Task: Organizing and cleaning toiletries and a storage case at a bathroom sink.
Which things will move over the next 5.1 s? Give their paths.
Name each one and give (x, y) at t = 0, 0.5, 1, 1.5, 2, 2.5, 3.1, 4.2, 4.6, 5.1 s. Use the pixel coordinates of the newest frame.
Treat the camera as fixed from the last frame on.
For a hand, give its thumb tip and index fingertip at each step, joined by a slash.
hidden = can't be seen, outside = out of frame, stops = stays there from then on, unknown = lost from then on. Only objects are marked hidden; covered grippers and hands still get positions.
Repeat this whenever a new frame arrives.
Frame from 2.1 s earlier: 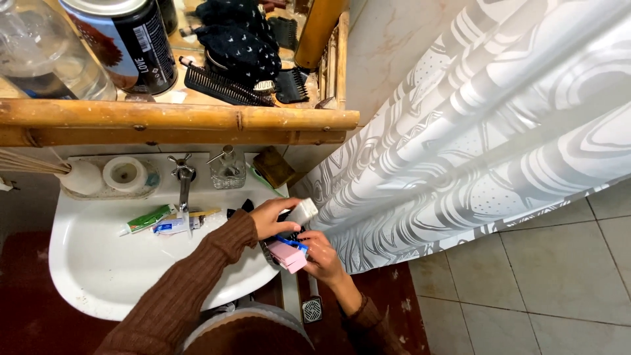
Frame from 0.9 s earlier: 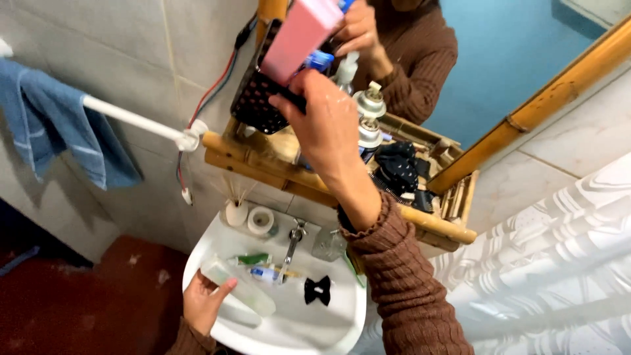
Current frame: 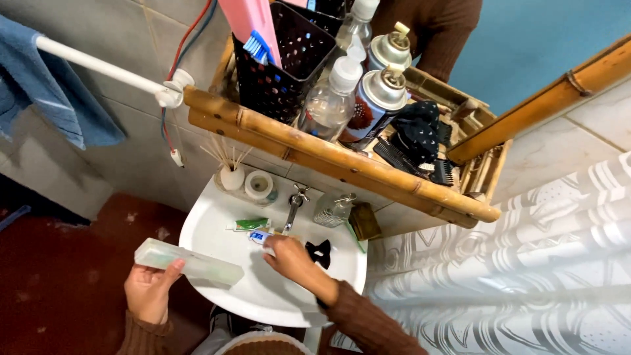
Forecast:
translucent toothbrush case: (188, 263) (159, 281) (166, 278) (180, 272) (184, 274) (177, 275) (185, 272) (261, 240) (221, 257) (227, 258)
red, white and blue toothpaste tube: (260, 238) (258, 243) (261, 244) (264, 244) (267, 245) (276, 245) (302, 242) (290, 236) (281, 241) (282, 248)
yellow bamboo toothbrush: (285, 234) (285, 234) (270, 240) (290, 244) stops
left hand: (181, 262)/(171, 249) (146, 284)/(131, 269) (155, 280)/(141, 263) (170, 274)/(158, 256) (173, 277)/(161, 256) (166, 278)/(155, 258) (179, 276)/(165, 254) (282, 251)/(271, 230) (262, 256)/(259, 238) (262, 257)/(260, 243)
right hand: (264, 257)/(267, 248) (253, 247)/(256, 239) (274, 244)/(277, 243) (307, 274)/(312, 256) (274, 247)/(273, 243) (286, 246)/(282, 241) (303, 253)/(303, 244) (305, 221)/(295, 220) (315, 241)/(313, 231) (300, 250)/(300, 241)

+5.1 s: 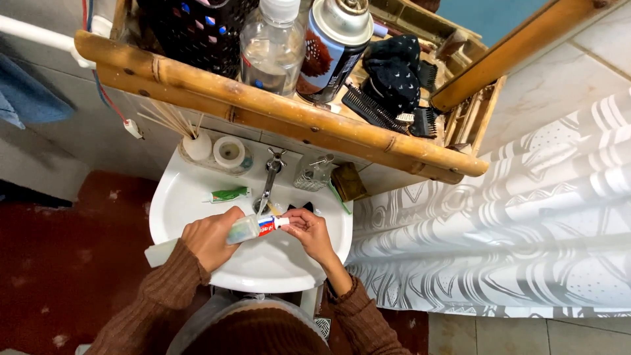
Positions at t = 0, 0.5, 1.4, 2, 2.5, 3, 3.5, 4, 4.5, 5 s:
translucent toothbrush case: (201, 242) (203, 240) (203, 242) (117, 270) (87, 283) (107, 274) (71, 291) (76, 289) (67, 293) (81, 299)
red, white and blue toothpaste tube: (264, 226) (263, 225) (263, 231) (188, 237) (159, 246) (179, 242) (147, 251) (149, 252) (142, 253) (153, 257)
green toothpaste tube: (228, 194) (228, 194) (228, 194) (228, 194) (221, 176) (275, 69) outside stops
yellow bamboo toothbrush: (274, 209) (274, 209) (274, 209) (274, 209) (274, 209) (274, 209) (274, 209) (274, 209) (264, 226) (304, 188)
left hand: (241, 238)/(237, 223) (236, 237)/(237, 228) (237, 239)/(237, 235) (154, 261)/(162, 247) (132, 272)/(130, 259) (149, 264)/(148, 250) (117, 280)/(114, 264) (120, 279)/(114, 260) (118, 279)/(107, 262) (128, 282)/(117, 266)
right hand: (284, 226)/(284, 216) (284, 221)/(280, 216) (278, 226)/(280, 233) (229, 213)/(221, 196) (223, 186)/(222, 170) (297, 115)/(315, 129) (193, 161)/(189, 170) (291, 225)/(287, 220) (276, 232)/(278, 226) (268, 200)/(267, 196)

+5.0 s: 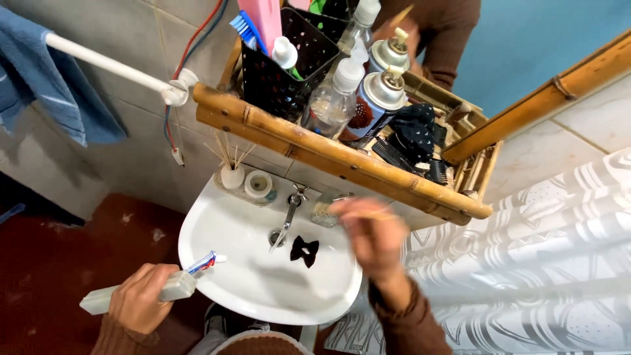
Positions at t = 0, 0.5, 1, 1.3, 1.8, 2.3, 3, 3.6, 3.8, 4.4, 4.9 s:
translucent toothbrush case: (138, 294) (125, 307) (122, 306) (115, 314) (108, 317) (111, 316) (146, 293) (153, 295) (155, 293) (161, 287) (160, 287)
red, white and blue toothpaste tube: (202, 264) (191, 274) (187, 273) (181, 278) (173, 279) (177, 279) (206, 264) (211, 266) (212, 265) (217, 262) (217, 262)
yellow bamboo toothbrush: (363, 212) (311, 75) stops
black fabric bow: (305, 250) (305, 250) (297, 247) (276, 237) (275, 243) (278, 249) (299, 257) (319, 265) (364, 222) (367, 214) (357, 222)
yellow and green sponge: (363, 223) (363, 223) (363, 223) (363, 223) (363, 223) (363, 223) (363, 223) (363, 223) (363, 223) (363, 223) (383, 226)
left hand: (177, 285)/(173, 268) (161, 301)/(162, 279) (158, 300)/(156, 277) (153, 305)/(148, 285) (149, 305)/(140, 287) (155, 301)/(144, 285) (181, 287)/(177, 268) (192, 287)/(184, 269) (189, 287)/(184, 269) (196, 284)/(192, 264) (191, 288)/(191, 264)
right hand: (345, 215)/(347, 211) (349, 91)/(367, 65) (299, 262)/(291, 245) (276, 229)/(274, 234) (273, 233)/(270, 231) (269, 240)/(269, 240) (294, 268)/(308, 282) (313, 277)/(320, 256) (357, 226)/(367, 216) (358, 226)/(380, 207) (373, 238)/(397, 221)

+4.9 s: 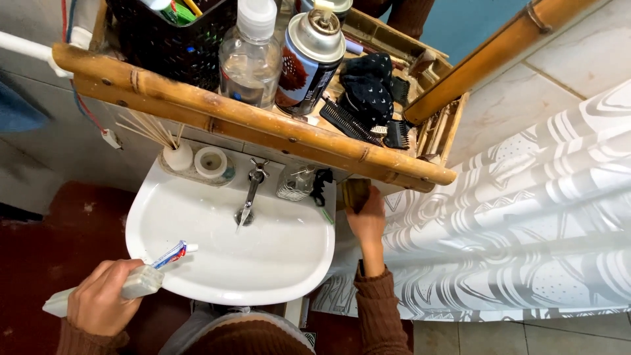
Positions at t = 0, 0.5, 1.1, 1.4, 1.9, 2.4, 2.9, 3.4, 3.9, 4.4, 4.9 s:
translucent toothbrush case: (104, 293) (73, 310) (22, 347) (31, 338) (43, 323) (42, 323) (44, 321) (45, 319) (49, 316) (52, 315) (64, 307)
red, white and blue toothpaste tube: (171, 255) (142, 263) (93, 284) (103, 280) (113, 271) (111, 271) (114, 268) (104, 264) (104, 265) (104, 266) (111, 266)
yellow and green sponge: (355, 193) (251, 230) (175, 255) (210, 236) (246, 221) (250, 215) (249, 249) (148, 238) (233, 286) (239, 220) (168, 242)
left hand: (144, 287)/(139, 263) (113, 295)/(105, 276) (65, 323)/(46, 308) (79, 317)/(63, 299) (89, 303)/(72, 290) (87, 305)/(72, 287) (92, 297)/(73, 284) (88, 289)/(62, 290) (88, 286)/(61, 289) (87, 293)/(65, 295) (95, 290)/(70, 289)
right hand: (348, 206)/(371, 185) (260, 235)/(259, 219) (182, 268)/(174, 236) (215, 239)/(214, 238) (261, 207)/(239, 214) (242, 215)/(248, 213) (248, 251)/(255, 248) (158, 233)/(138, 226) (237, 289)/(229, 296) (247, 207)/(231, 208) (161, 254)/(171, 232)

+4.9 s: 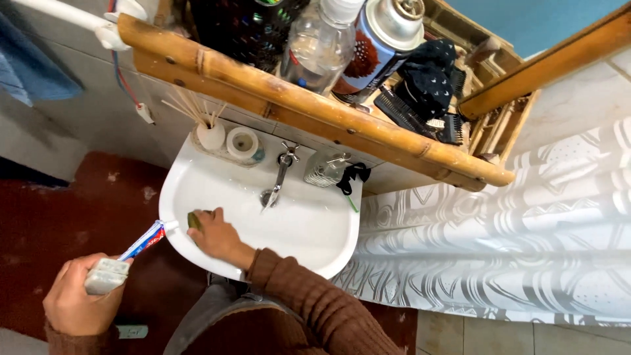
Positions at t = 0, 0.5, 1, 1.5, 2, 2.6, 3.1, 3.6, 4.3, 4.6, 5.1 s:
translucent toothbrush case: (101, 279) (104, 275) (110, 271) (111, 271) (103, 279) (142, 265) (142, 274) (197, 253) (255, 232) (266, 229) (268, 229)
red, white and blue toothpaste tube: (144, 242) (147, 237) (153, 236) (154, 235) (145, 240) (182, 234) (177, 267) hidden hidden hidden hidden
yellow and green sponge: (195, 221) (323, 223) (304, 229) (286, 235) (270, 192) (302, 224) (314, 229) (311, 225) (315, 219) stops
left hand: (129, 264)/(106, 262) (131, 258)/(108, 263) (137, 257)/(117, 257) (138, 256)/(117, 258) (128, 261)/(107, 263) (165, 254)/(144, 245) (160, 275)/(143, 263) outside (247, 207)/(248, 206) (264, 214)/(265, 211) (267, 217)/(266, 220)
right hand: (188, 232)/(197, 211) (332, 229)/(325, 217) (210, 250)/(218, 247) (283, 229)/(291, 227) (273, 193)/(267, 188) (299, 225)/(307, 227) (308, 234)/(315, 229) (303, 235)/(310, 224) (272, 230)/(264, 232) (273, 233)/(269, 229) (270, 226)/(270, 225)

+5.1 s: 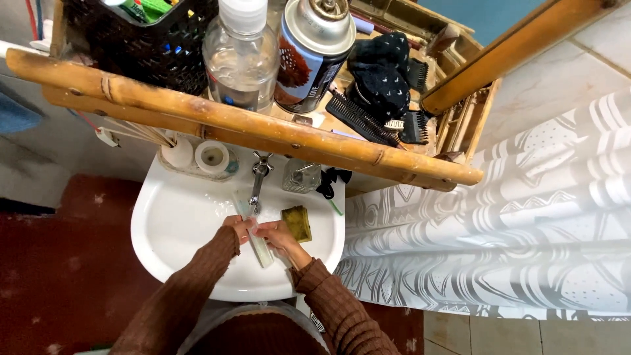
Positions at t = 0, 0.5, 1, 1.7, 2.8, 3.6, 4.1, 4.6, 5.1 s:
green and white toothbrush: hidden hidden hidden hidden (254, 233) (248, 236) (272, 230) (317, 248) (306, 237)
left hand: (254, 220)/(253, 224) (255, 221)/(256, 218) (258, 230)/(256, 224) (255, 228)/(256, 223) (253, 227)/(248, 223) (248, 224)/(243, 228) (241, 218)/(236, 227) (256, 216)/(251, 223) (251, 218)/(240, 231)
right hand: (254, 231)/(256, 229) (260, 237)/(263, 228) (260, 239)/(263, 232) (258, 241)/(264, 231) (267, 231)/(262, 224) (250, 236)/(254, 233) (270, 217)/(267, 228) (314, 247)/(320, 251) (307, 245)/(311, 243)

